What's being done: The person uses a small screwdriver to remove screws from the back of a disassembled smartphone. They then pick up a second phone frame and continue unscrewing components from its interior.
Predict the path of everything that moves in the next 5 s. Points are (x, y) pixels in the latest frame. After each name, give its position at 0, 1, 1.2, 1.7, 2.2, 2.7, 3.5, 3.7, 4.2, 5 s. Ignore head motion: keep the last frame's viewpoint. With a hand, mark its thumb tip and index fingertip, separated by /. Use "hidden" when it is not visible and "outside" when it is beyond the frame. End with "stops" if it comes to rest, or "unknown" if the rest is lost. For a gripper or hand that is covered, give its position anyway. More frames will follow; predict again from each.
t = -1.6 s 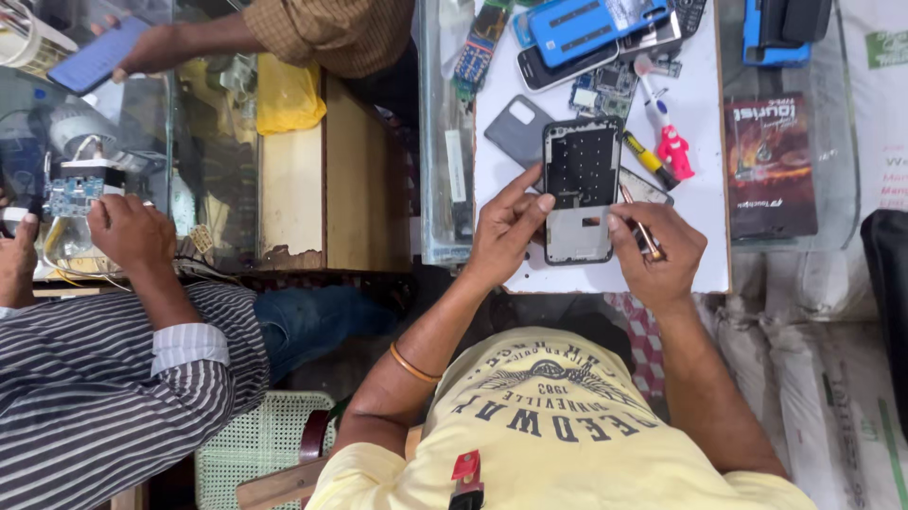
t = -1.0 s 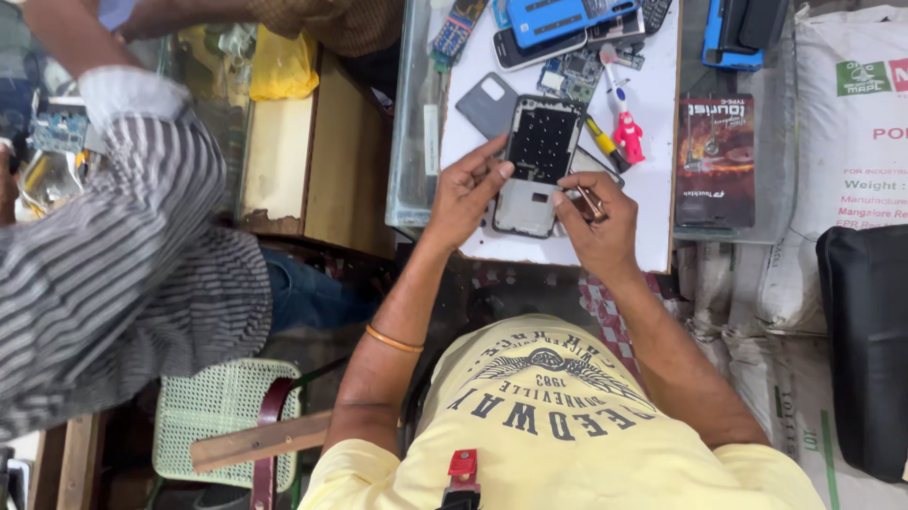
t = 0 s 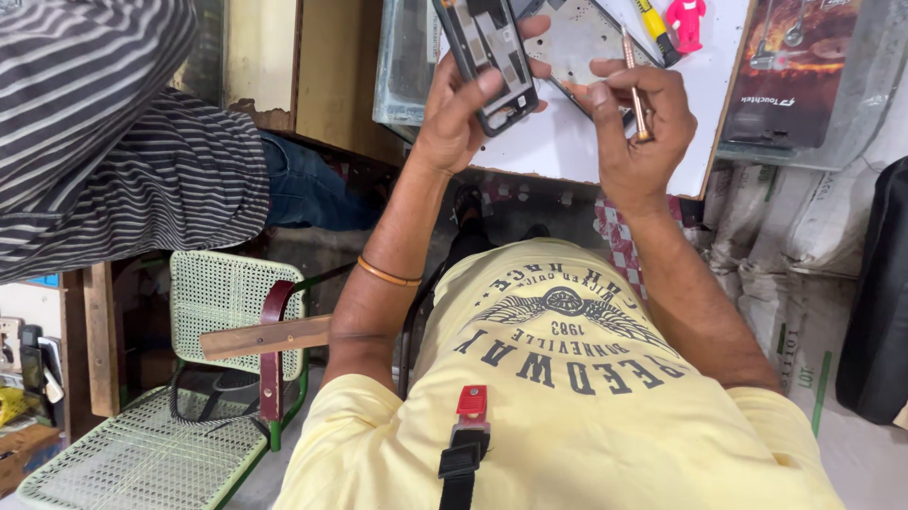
black phone mid-frame: (485, 54) (515, 69) (508, 68) (513, 77) (514, 77) (515, 81) (514, 82) (518, 84) (510, 78) (507, 80)
small copper-colored screwdriver: (634, 85) (573, 103) (577, 97) (567, 109) (564, 111) (564, 117) (564, 110) (566, 110) (604, 92) (553, 106)
left hand: (499, 81)/(526, 27) (487, 60)/(543, 54) (468, 48)/(545, 54) (473, 54)/(552, 52) (475, 49)/(551, 50) (475, 56)/(551, 53) (472, 60)/(551, 53) (481, 62)/(555, 62) (465, 64)/(538, 63) (472, 62)/(524, 64)
right hand: (589, 68)/(607, 56) (545, 114)/(557, 112) (550, 112)/(560, 107) (545, 116)/(549, 115) (544, 125)/(548, 121) (540, 128)/(545, 126) (537, 128)/(549, 119) (536, 130)/(547, 121) (570, 98)/(584, 89) (542, 116)/(537, 110)

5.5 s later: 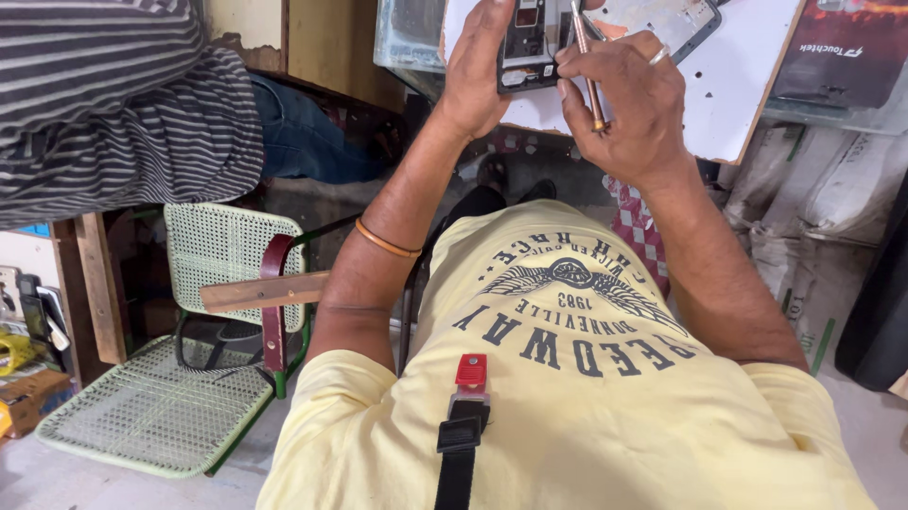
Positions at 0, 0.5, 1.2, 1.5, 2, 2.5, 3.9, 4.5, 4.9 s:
black phone mid-frame: (536, 28) (588, 40) (620, 48) (621, 49) (619, 43) (625, 46) (636, 53) stops
small copper-colored screwdriver: (586, 65) (605, 101) (748, 83) (733, 78) (753, 95) (749, 121) (761, 131) (764, 137) (760, 140)
left hand: (517, 33)/outside (551, 13)/(626, 25) (563, 3)/(662, 43) (569, 33)/(646, 36) (610, 61)/(637, 40) (633, 91)/(639, 58) (633, 93)/(636, 57) (651, 109)/(640, 62) (641, 104)/(641, 61)
right hand: (573, 82)/(569, 73) (590, 120)/(591, 109) (712, 79)/(738, 70) (689, 83)/(710, 73) (729, 104)/(747, 70) (773, 130)/(735, 97) (791, 142)/(766, 112) (795, 141)/(756, 118) (789, 147)/(748, 118)

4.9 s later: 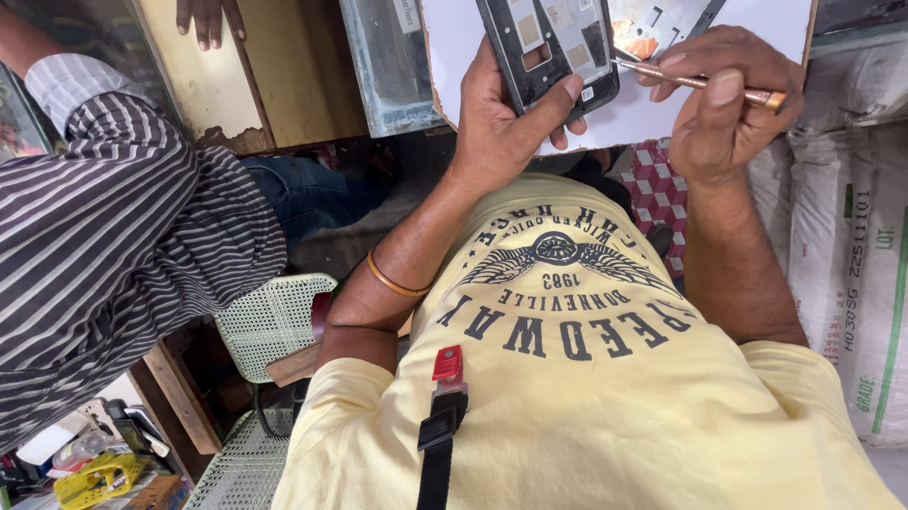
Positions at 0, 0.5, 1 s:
right hand: (726, 83)/(682, 62) (709, 65)/(667, 68) (708, 63)/(660, 61)

